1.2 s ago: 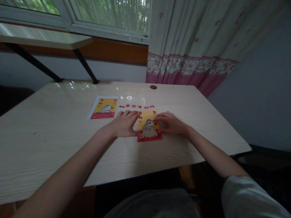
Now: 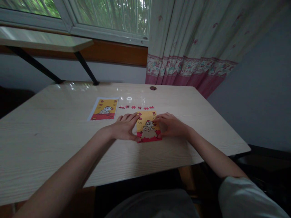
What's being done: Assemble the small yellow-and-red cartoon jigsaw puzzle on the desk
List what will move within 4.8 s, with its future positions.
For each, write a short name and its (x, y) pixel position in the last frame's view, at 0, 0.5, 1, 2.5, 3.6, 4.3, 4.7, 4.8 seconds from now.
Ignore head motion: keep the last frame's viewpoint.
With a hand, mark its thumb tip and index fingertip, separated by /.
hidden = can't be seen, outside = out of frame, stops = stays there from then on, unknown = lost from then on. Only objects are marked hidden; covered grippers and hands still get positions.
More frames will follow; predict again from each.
red and black jigsaw piece: (121, 108) (121, 108) (121, 108) (119, 107) (145, 123) (149, 130) (148, 133) (149, 132)
left hand: (141, 140)/(141, 115) (140, 130)/(140, 117) (140, 129)/(140, 117) (133, 125)/(134, 123) (141, 124)/(141, 127) (136, 130)/(139, 132) (138, 134)/(144, 135) (139, 135)/(146, 135)
right hand: (159, 137)/(153, 122) (159, 138)/(153, 122) (159, 133)/(153, 121) (121, 109)/(120, 109) (149, 124)/(148, 124) (153, 129)/(152, 129) (154, 133)/(154, 133) (154, 133)/(153, 133)

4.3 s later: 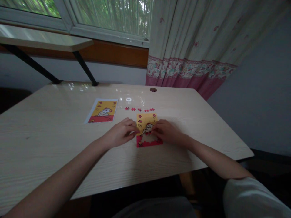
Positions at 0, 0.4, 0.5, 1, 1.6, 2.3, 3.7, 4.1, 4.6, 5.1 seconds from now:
left hand: (136, 133)/(139, 135) (138, 137)/(144, 138) (138, 138)/(146, 139) (140, 139)/(148, 138) (143, 140)/(148, 138) (141, 140)/(145, 138) (143, 142)/(147, 139) (143, 141)/(147, 139) (135, 129)/(135, 130) (135, 128)/(132, 130)
right hand: (153, 132)/(153, 133) (154, 136)/(154, 137) (154, 136)/(154, 136) (154, 136)/(153, 136) (154, 141)/(153, 137) (155, 138)/(151, 135) (154, 138)/(153, 137) (154, 137)/(153, 138) (147, 113)/(147, 114) (141, 111)/(139, 110)

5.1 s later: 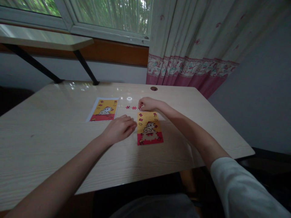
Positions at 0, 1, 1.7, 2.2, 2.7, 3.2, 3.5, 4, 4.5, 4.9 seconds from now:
red jigsaw piece with dark markings: (140, 108) (146, 124) (150, 125) (155, 133) stops
left hand: (135, 126)/(133, 129) (144, 127)/(144, 128) (144, 127)/(146, 127) (144, 135)/(148, 134) (145, 138)/(151, 136) (145, 137)/(151, 136) (144, 137)/(149, 136) (144, 139)/(149, 137) (143, 138)/(147, 135) (137, 133)/(139, 118)
right hand: (142, 110)/(140, 109) (147, 126)/(147, 124) (154, 128)/(153, 126) (157, 136)/(156, 131) (156, 135)/(155, 132) (156, 135)/(156, 134) (161, 130)/(160, 130) (160, 135)/(157, 135) (159, 137)/(156, 137) (147, 114)/(147, 116)

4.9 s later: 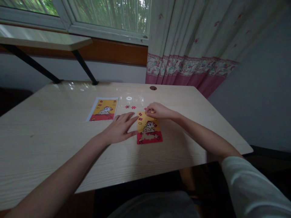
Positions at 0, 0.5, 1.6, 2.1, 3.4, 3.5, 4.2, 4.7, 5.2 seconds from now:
red jigsaw piece with dark spot: (127, 107) (127, 107) (152, 120) (147, 123) (145, 133) stops
left hand: (137, 132)/(138, 117) (138, 133)/(138, 118) (139, 130)/(142, 123) (144, 125)/(144, 128) (132, 129)/(138, 131) (132, 130)/(139, 133) (136, 133)/(142, 134) stops
right hand: (147, 114)/(146, 115) (128, 109)/(128, 107) (153, 125)/(152, 120) (150, 126)/(149, 120) (147, 135)/(147, 131) (147, 135)/(146, 132) (147, 134)/(147, 133) (150, 137)/(147, 134) (154, 135)/(150, 131)

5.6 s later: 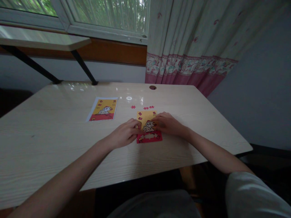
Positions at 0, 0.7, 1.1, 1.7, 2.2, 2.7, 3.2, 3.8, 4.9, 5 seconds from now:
plain red jigsaw piece: (146, 108) (146, 108) (146, 108) (146, 108) (146, 109) (147, 111) (148, 125) (148, 124) (147, 138) (147, 138)
left hand: (136, 133)/(146, 135) (137, 133)/(145, 136) (139, 136)/(141, 119) (139, 138)/(140, 120) (139, 138)/(140, 120) (139, 130)/(141, 120) (146, 127)/(146, 129) (144, 125)/(144, 128) (142, 136)/(138, 118) (142, 136)/(138, 118)
right hand: (155, 128)/(151, 122) (155, 132)/(151, 119) (156, 131)/(152, 119) (153, 115)/(150, 112) (147, 108)/(146, 108) (148, 112)/(148, 112) (152, 127)/(152, 126) (152, 125)/(152, 125) (149, 137)/(151, 137) (150, 137)/(151, 136)

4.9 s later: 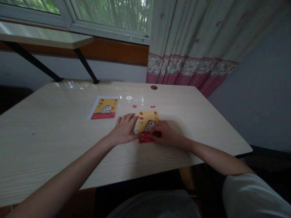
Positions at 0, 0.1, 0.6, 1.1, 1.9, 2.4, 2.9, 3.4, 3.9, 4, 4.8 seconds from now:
plain red jigsaw piece: (153, 107) (153, 107) (153, 107) (153, 107) (153, 107) (155, 110) (155, 123) (154, 122) (154, 125) (155, 127) (156, 136)
right hand: (150, 137)/(152, 137) (151, 136)/(151, 136) (151, 139)/(151, 140) (151, 138)/(151, 138) (154, 108)/(153, 107) (157, 111)/(157, 109) (157, 125)/(158, 124) (158, 121)/(157, 120) (158, 125)/(159, 126) (159, 127)/(159, 127) (159, 135)/(159, 133)

